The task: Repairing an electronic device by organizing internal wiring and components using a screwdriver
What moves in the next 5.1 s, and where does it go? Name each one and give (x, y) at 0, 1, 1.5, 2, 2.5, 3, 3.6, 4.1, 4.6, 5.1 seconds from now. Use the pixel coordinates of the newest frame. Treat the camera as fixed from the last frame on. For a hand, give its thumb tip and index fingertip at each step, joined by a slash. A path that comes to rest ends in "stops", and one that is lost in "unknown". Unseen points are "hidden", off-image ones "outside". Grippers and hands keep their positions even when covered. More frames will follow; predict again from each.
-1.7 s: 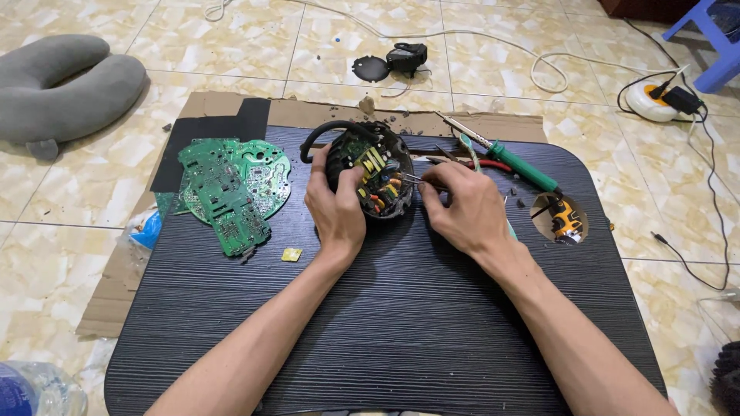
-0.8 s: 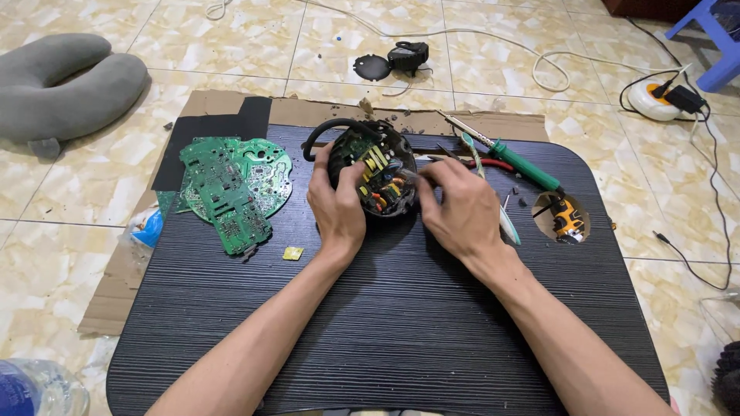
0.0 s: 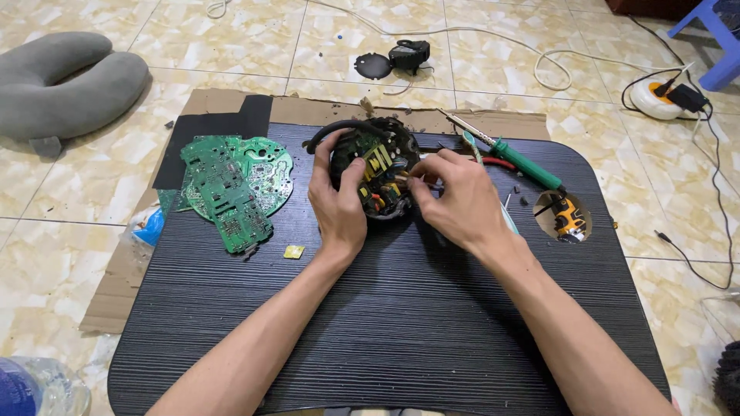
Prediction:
metal tweezers: (416, 178) (411, 175) (403, 174) (400, 175) (399, 176) (396, 173) (398, 179) (399, 182) (398, 180) (409, 172)
right hand: (415, 181)/(412, 179) (414, 176)/(414, 173) (407, 177)/(411, 178) (399, 179)/(411, 179) (404, 178)/(411, 187) (399, 177)/(409, 179) (401, 182)/(401, 176) (400, 185)/(403, 185) (400, 181)/(402, 181) (413, 173)/(414, 172)

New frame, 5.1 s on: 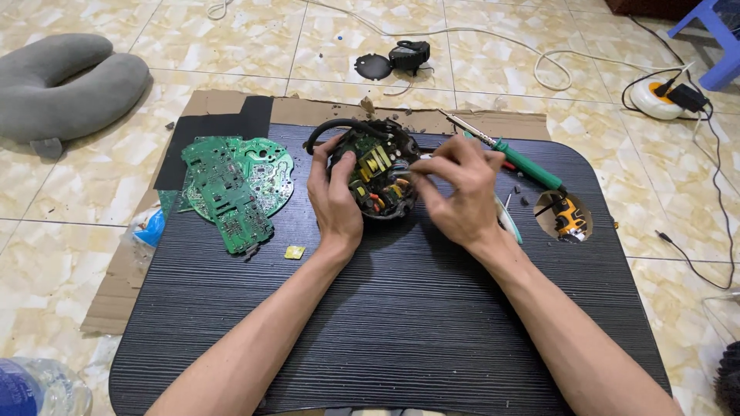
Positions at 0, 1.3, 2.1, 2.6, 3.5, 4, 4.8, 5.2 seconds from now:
metal tweezers: (409, 172) (420, 177) (416, 178) (418, 177) (419, 176) (416, 176) (427, 172) (416, 175)
left hand: (350, 154)/(345, 136) (360, 171)/(329, 135) (352, 175)/(331, 139) (357, 174)/(334, 137) stops
right hand: (413, 173)/(415, 173) (426, 178)/(425, 173) (414, 178)/(417, 176) (418, 176)/(420, 174) (419, 177)/(422, 175) (421, 173)/(421, 176) (432, 171)/(432, 170) (425, 175)/(425, 180)

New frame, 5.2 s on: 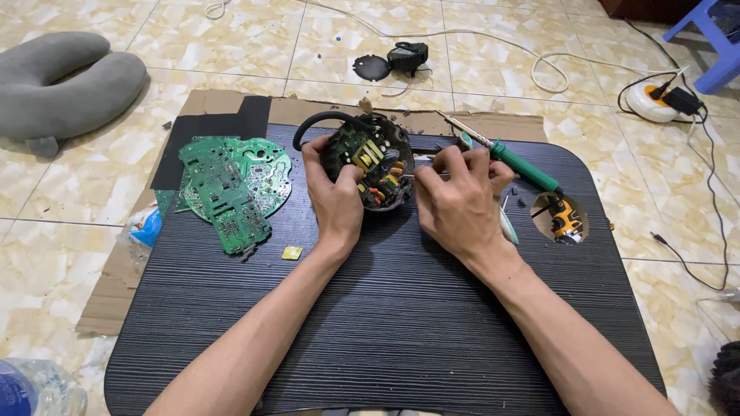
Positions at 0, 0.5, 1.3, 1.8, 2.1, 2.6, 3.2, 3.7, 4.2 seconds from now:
metal tweezers: (414, 177) (417, 182) (412, 178) (414, 180) (415, 180) (421, 183) (418, 182) (439, 154) (419, 174)
right hand: (423, 177)/(423, 181) (419, 181)/(419, 179) (420, 179)/(419, 183) (422, 181)/(420, 182) (420, 180)/(422, 183) (424, 182)/(431, 185) (422, 185)/(425, 183) (450, 155)/(449, 150) (428, 175)/(428, 176)

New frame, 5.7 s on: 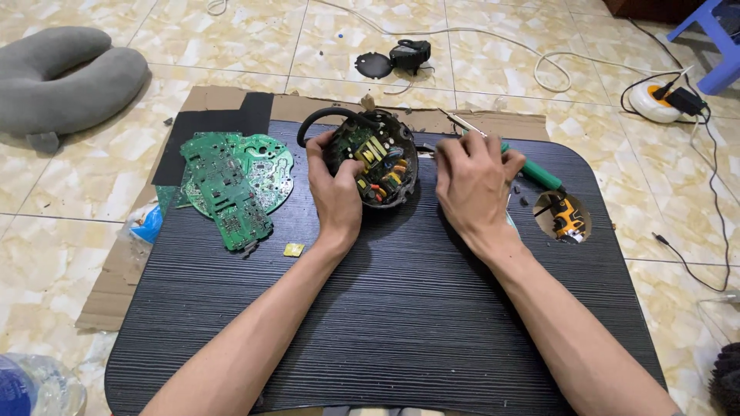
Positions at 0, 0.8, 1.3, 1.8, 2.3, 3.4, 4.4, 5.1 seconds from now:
metal tweezers: (432, 149) (416, 164) (412, 166) (409, 165) (416, 169) (415, 169) (410, 165) (407, 164)
left hand: (358, 165)/(337, 135) (378, 182)/(342, 137) (384, 182)/(342, 141) (382, 181)/(343, 140) (378, 185)/(345, 141) (373, 185)/(343, 142) stops
right hand: (440, 153)/(441, 152) (434, 167)/(427, 167) (430, 171)/(421, 169) (425, 170)/(415, 169) (418, 170)/(419, 168) (419, 172)/(420, 169) (422, 170)/(418, 166) (421, 175)/(411, 167)

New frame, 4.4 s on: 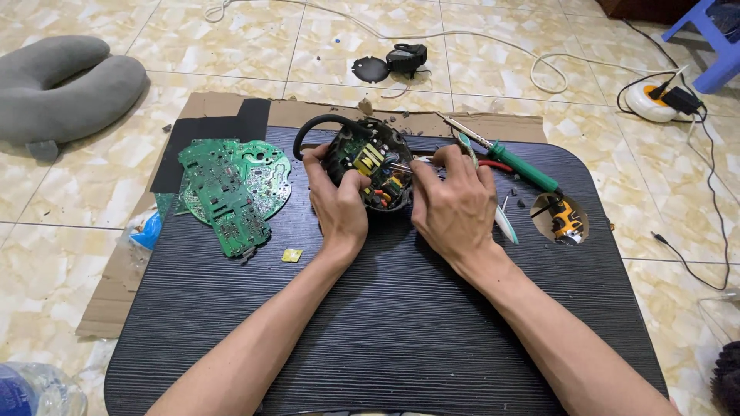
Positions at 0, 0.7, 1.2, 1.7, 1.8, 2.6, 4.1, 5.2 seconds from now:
round black device housing with circuit board: (369, 165) (369, 165) (373, 167) (370, 164) (376, 167) (370, 165) (376, 154) (383, 150)
metal tweezers: (406, 169) (403, 167) (408, 173) (418, 164) (420, 164) (436, 155) (403, 183) (400, 197)
left hand: (362, 184)/(332, 149) (368, 185)/(337, 148) (367, 186)/(341, 148) (356, 158)/(342, 130) (359, 156)/(348, 124) (384, 163)/(327, 125) (376, 157)/(323, 130) (376, 133)/(352, 124)
right hand: (418, 174)/(415, 169) (417, 179)/(407, 171) (415, 175)/(411, 174) (426, 170)/(424, 162) (426, 169)/(425, 163) (458, 175)/(436, 145) (427, 185)/(420, 178) (412, 204)/(415, 205)

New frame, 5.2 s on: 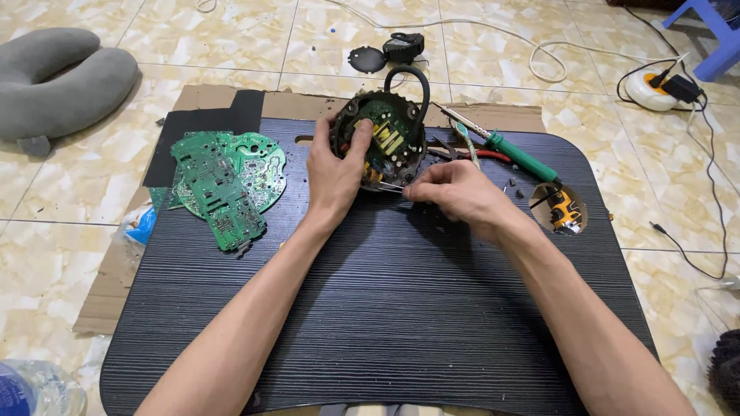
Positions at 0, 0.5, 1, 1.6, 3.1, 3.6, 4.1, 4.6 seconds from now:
round black device housing with circuit board: (378, 141) (378, 144) (379, 145) (380, 146) (375, 146) (375, 148) (363, 142) (375, 147)
metal tweezers: (397, 188) (401, 191) (403, 187) (398, 190) (408, 191) (405, 186) (415, 169) (407, 184)
left hand: (370, 123)/(346, 114) (371, 124)/(349, 123) (368, 124)/(347, 124) (371, 127)/(348, 125) (361, 131)/(337, 136) (361, 133)/(336, 138) (352, 131)/(323, 142) (376, 135)/(347, 130)
right hand: (408, 195)/(411, 196) (410, 198)/(409, 195) (411, 196)/(413, 201) (401, 195)/(423, 207) (402, 201)/(416, 206) (403, 196)/(419, 199) (415, 179)/(427, 185) (403, 192)/(420, 203)

